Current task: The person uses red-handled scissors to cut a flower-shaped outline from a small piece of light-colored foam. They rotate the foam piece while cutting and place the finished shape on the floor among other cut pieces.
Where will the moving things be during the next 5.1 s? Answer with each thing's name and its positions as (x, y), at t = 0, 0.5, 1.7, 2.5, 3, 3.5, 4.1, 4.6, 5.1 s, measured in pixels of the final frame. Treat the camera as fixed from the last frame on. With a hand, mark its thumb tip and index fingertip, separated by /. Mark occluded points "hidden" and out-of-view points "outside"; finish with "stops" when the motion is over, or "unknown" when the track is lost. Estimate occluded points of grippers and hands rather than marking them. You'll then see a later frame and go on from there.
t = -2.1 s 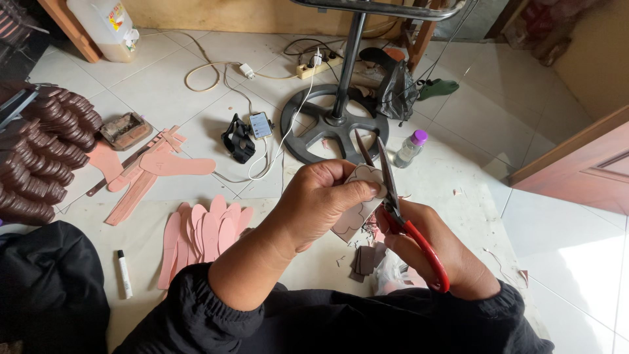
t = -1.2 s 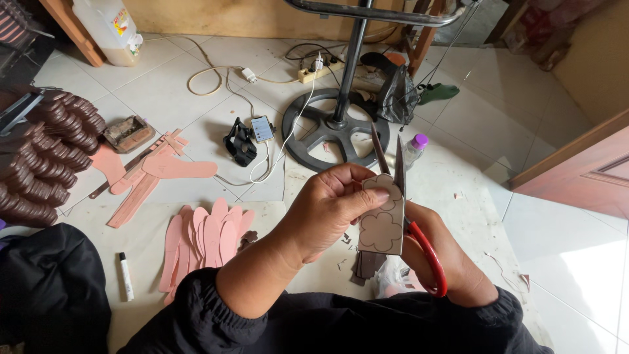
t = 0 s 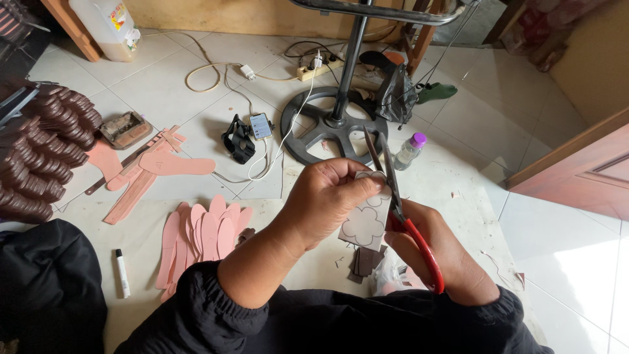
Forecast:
red-handled scissors: (397, 206) (420, 228) (500, 168) (508, 182) (505, 172) (501, 169) (505, 169) (505, 165) (522, 167)
light foam piece with flower outlines: (368, 211) (387, 234) (450, 181) (466, 130) (481, 125) (491, 124) stops
left hand: (373, 182)/(382, 181) (396, 204)/(401, 202) (450, 180)/(435, 121) (492, 141)/(488, 146) (511, 130)/(507, 129) (522, 124)/(520, 124) (523, 125)/(523, 127) (525, 122)/(525, 124) (523, 128)/(514, 130)
right hand: (392, 237)/(392, 235) (413, 258)/(415, 255) (478, 186)/(471, 189) (492, 203)/(482, 205) (493, 196)/(486, 200) (488, 191)/(485, 195) (492, 191)/(484, 189) (495, 185)/(482, 182) (507, 191)/(502, 195)

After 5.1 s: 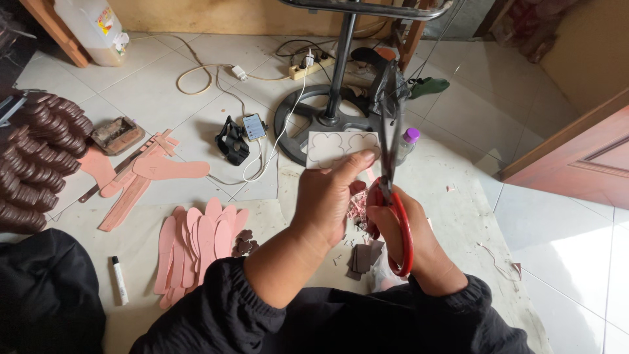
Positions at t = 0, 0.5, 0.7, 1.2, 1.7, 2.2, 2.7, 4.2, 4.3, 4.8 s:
red-handled scissors: (386, 187) (385, 193) (386, 192) (384, 190) (388, 194) (391, 195) (402, 191) (411, 196) (411, 196) (407, 190)
light foam piece with flower outlines: (342, 151) (342, 149) (345, 150) (348, 151) (346, 144) (351, 142) (358, 138) (367, 149) (369, 152) (374, 158)
left hand: (365, 156)/(368, 154) (368, 156)/(372, 157) (370, 156)/(373, 158) (373, 156)/(377, 163) (370, 157)/(375, 158) (376, 158)/(382, 157) (384, 157)/(389, 154) (388, 164)/(395, 155) (387, 166)/(395, 156) (396, 164)/(398, 160)
right hand: (373, 210)/(371, 213) (369, 216)/(375, 216) (372, 215)/(376, 215) (372, 211)/(375, 214) (375, 215)/(377, 221) (380, 221)/(384, 222) (392, 218)/(397, 219) (402, 228)/(403, 224) (399, 227)/(401, 223) (390, 215)/(387, 209)

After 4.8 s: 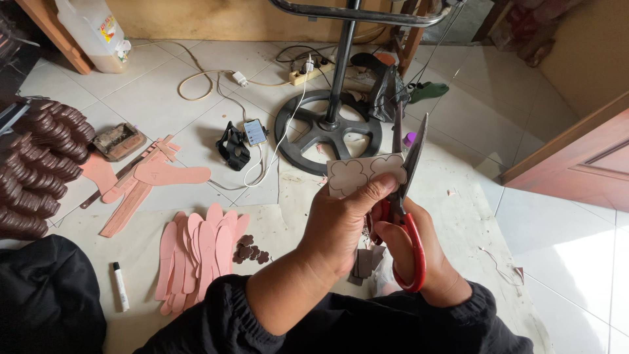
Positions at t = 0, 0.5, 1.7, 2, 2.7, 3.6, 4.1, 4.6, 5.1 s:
red-handled scissors: (398, 204) (386, 204) (379, 208) (379, 207) (381, 211) (382, 210) (382, 208) (385, 217) (390, 209)
light foam piece with flower outlines: (365, 174) (356, 178) (337, 175) (336, 169) (333, 168) (340, 156) (337, 152) (378, 162) (343, 152)
left hand: (385, 180)/(389, 175) (374, 181)/(378, 176) (356, 180)/(360, 175) (364, 175)/(370, 172) (362, 181)/(367, 181) (362, 179)/(369, 180) (357, 171)/(367, 171) (361, 185)/(364, 185) (349, 178)/(348, 177)
right hand: (382, 228)/(378, 222) (372, 222)/(371, 222) (370, 228)/(373, 232) (368, 228)/(374, 232) (371, 233)/(375, 235) (371, 234)/(376, 236) (373, 230)/(375, 235) (372, 234)/(369, 234) (370, 220)/(368, 222)

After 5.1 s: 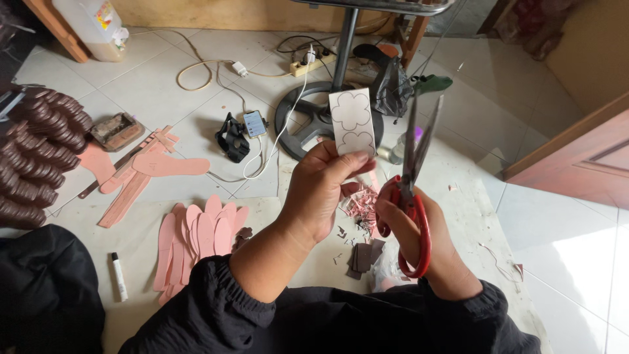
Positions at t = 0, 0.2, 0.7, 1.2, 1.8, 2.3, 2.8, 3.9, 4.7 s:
red-handled scissors: (407, 192) (389, 204) (377, 204) (394, 186) (401, 181) (399, 180) (391, 186) (392, 196) (390, 200)
light foam piece with flower outlines: (353, 124) (328, 113) (301, 81) (362, 88) (371, 84) (369, 82) (365, 84) (375, 104) (376, 111)
left hand: (359, 155)/(358, 154) (341, 141)/(341, 143) (325, 115)/(323, 118) (368, 132)/(361, 134) (380, 132)/(370, 139) (381, 128)/(369, 137) (367, 129)/(364, 127) (369, 148)/(361, 146) (364, 158)/(358, 154)
right hand: (384, 205)/(381, 207) (373, 224)/(378, 233) (364, 229)/(373, 239) (378, 214)/(375, 221) (385, 211)/(383, 217) (385, 208)/(382, 215) (379, 213)/(381, 212) (377, 227)/(381, 225) (378, 230)/(385, 230)

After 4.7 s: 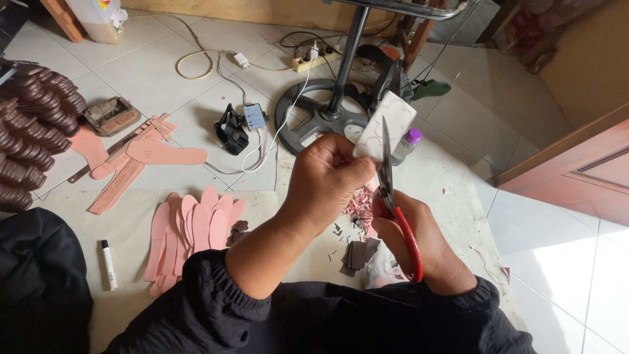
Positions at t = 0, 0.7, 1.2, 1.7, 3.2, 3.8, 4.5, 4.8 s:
light foam piece with flower outlines: (384, 129) (385, 132) (388, 134) (384, 135) (372, 155) stops
left hand: (372, 165)/(367, 161) (369, 166)/(364, 165) (372, 168)/(367, 167) (372, 165)/(366, 162) (393, 170)/(397, 162) (385, 168)/(392, 167) (381, 169)/(391, 165) (384, 173)/(392, 172)

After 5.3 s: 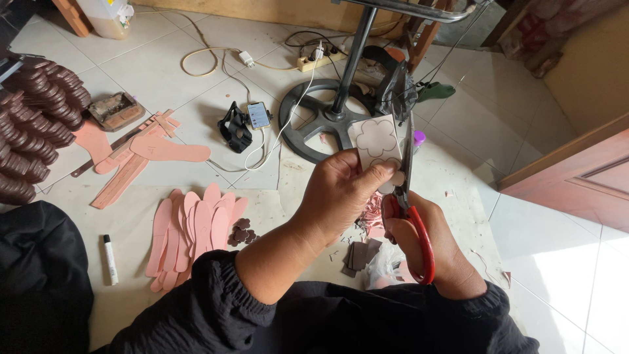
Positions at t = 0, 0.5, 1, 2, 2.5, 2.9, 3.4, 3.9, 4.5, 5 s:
light foam piece with flower outlines: (378, 147) (378, 150) (378, 150) (381, 155) (402, 140) (402, 143) (401, 145) (402, 145) (396, 147) (397, 150)
left hand: (389, 167)/(395, 165) (384, 171)/(388, 171) (386, 169)/(386, 176) (382, 179)/(371, 189) (391, 171)/(395, 170) (385, 169)/(390, 169) (385, 170)/(389, 172) (387, 173)/(393, 172) (387, 171)/(389, 176) (384, 175)/(389, 179)
right hand: (391, 225)/(394, 225) (386, 232)/(388, 226) (388, 226)/(388, 225) (393, 238)/(394, 232) (391, 226)/(393, 227) (383, 230)/(383, 227) (383, 231)/(383, 228) (382, 228)/(383, 224) (383, 232)/(382, 230) (381, 232)/(380, 229)

